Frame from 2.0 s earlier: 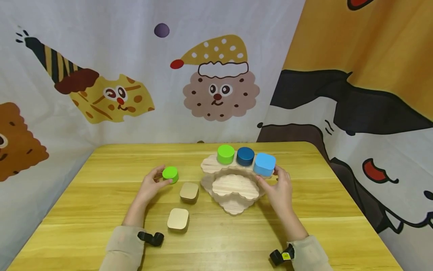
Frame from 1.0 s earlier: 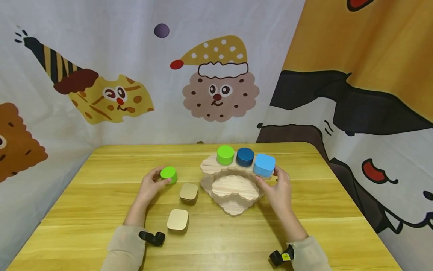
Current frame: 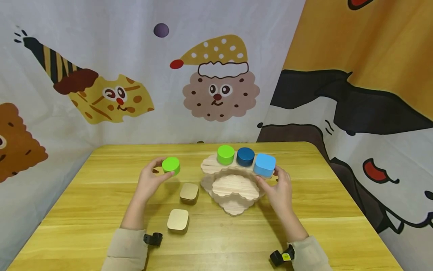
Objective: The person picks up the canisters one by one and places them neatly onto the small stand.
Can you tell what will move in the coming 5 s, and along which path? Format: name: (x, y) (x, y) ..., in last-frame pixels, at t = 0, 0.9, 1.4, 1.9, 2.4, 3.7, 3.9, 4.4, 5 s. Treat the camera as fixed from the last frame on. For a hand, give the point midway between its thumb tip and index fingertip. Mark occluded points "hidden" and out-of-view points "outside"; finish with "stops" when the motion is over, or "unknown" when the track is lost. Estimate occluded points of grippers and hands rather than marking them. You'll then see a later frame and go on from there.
round green canister: (171, 166) (184, 161) (199, 158) (208, 157) stops
left hand: (171, 165) (184, 160) (199, 158) (208, 156) (209, 158) (202, 159) (196, 164) (185, 180) (183, 192)

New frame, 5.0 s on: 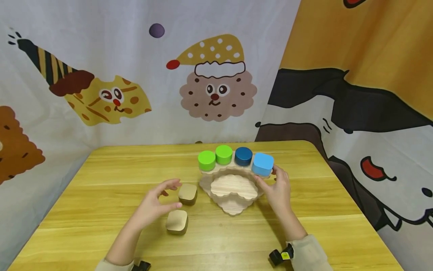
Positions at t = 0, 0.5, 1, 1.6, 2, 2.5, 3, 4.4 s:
square gold canister: (177, 222) (177, 222) (177, 222) (177, 221) (178, 220) (182, 215) (192, 208) (234, 187)
left hand: (181, 193) (182, 205) (178, 219) (177, 223) (178, 222) (183, 216) (193, 210) (235, 188)

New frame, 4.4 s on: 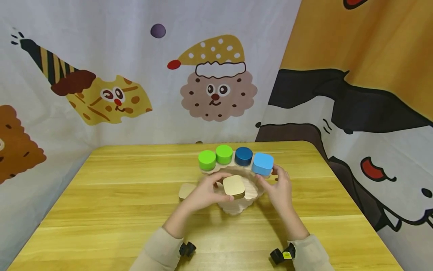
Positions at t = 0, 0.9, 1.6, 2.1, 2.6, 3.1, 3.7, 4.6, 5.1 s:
square gold canister: (234, 187) (245, 184) stops
left hand: (235, 188) (246, 185) (249, 185) (248, 184) (245, 183) (224, 190) (193, 185) (187, 191) (187, 192)

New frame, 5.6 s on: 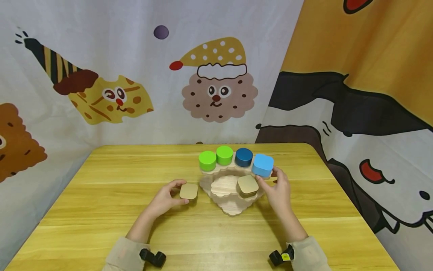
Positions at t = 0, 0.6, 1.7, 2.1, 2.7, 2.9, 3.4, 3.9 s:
square gold canister: (189, 193) (193, 191) (208, 189) (216, 188) (221, 186) stops
left hand: (188, 192) (193, 190) (208, 189) (216, 188) (221, 186) stops

